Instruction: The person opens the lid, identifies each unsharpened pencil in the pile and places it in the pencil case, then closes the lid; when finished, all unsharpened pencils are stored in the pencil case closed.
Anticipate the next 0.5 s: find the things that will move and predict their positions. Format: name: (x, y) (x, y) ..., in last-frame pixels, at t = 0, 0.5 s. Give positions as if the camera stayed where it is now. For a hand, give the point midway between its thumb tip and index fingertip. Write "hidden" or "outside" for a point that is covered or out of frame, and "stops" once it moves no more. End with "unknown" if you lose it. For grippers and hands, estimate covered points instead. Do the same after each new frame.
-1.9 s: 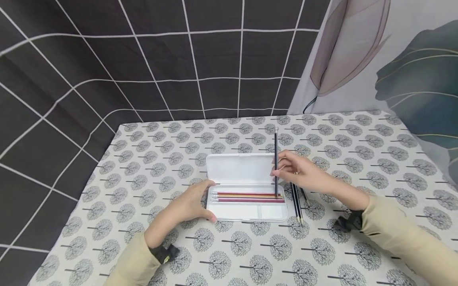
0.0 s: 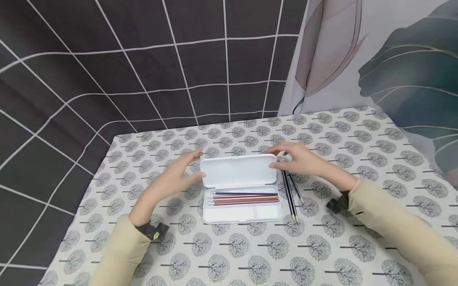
left hand: (206, 163) (210, 173)

